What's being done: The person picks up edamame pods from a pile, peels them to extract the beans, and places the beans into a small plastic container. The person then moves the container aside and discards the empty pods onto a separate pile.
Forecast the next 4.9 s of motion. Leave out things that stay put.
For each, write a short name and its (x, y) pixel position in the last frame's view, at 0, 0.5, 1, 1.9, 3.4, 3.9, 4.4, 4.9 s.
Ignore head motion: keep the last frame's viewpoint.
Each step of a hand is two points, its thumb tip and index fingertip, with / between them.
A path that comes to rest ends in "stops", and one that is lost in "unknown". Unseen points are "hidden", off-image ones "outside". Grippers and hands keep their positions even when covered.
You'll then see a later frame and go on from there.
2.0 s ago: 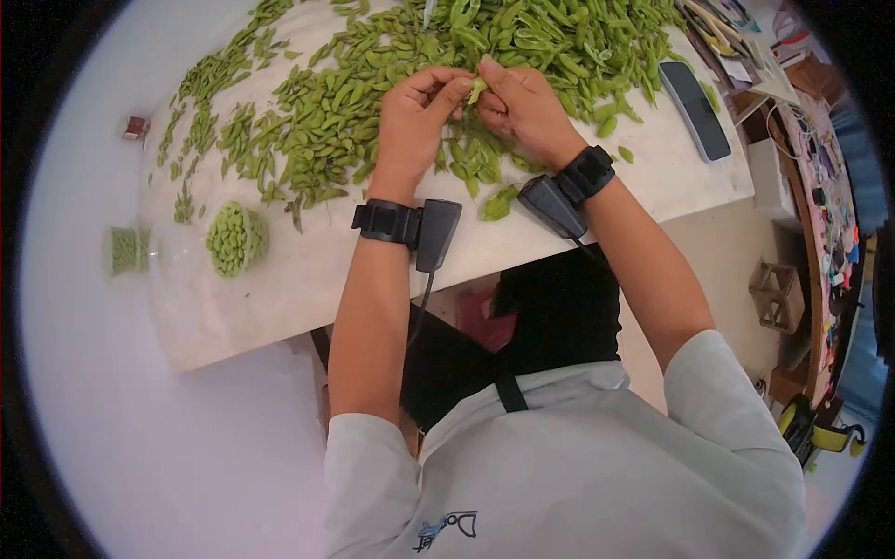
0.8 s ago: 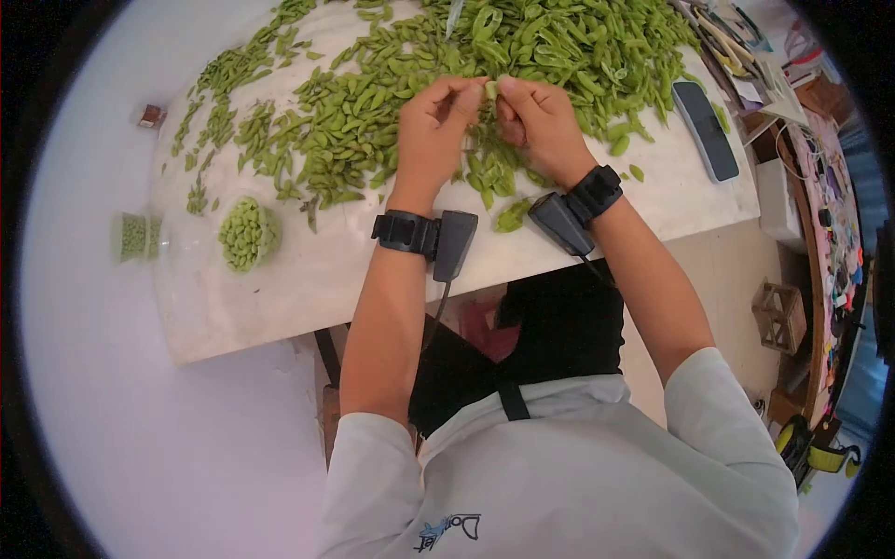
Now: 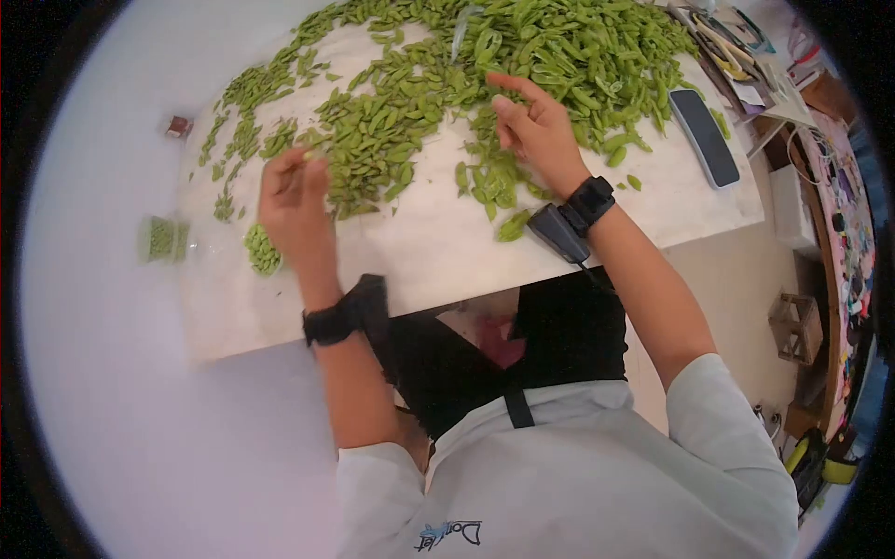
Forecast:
left hand: (314, 159)/(311, 151) (250, 262)/(243, 249) (293, 209)/(298, 200) (346, 128)/(344, 118) (469, 128)/(465, 114) (463, 108)/(465, 98) (459, 108)/(467, 107) (466, 117)/(472, 118)
right hand: (503, 97)/(491, 92) (499, 99)/(485, 106) (497, 103)/(484, 107) (492, 106)/(486, 112) (491, 110)/(487, 120) (486, 114)/(485, 135) (481, 125)/(479, 138) (481, 120)/(480, 126)

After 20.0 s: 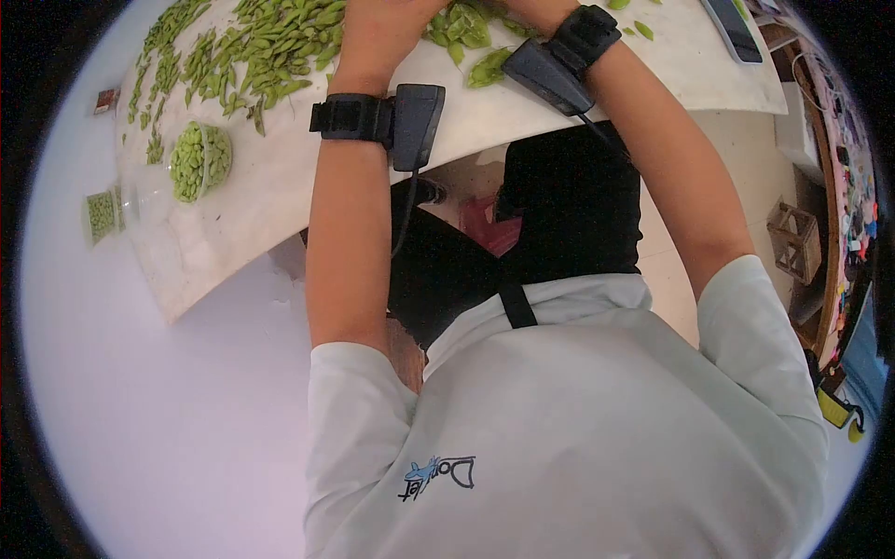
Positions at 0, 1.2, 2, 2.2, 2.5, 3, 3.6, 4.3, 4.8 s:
left hand: outside (185, 150)/(181, 146) (287, 26)/(272, 22) (281, 15)/(262, 11) outside outside outside outside outside

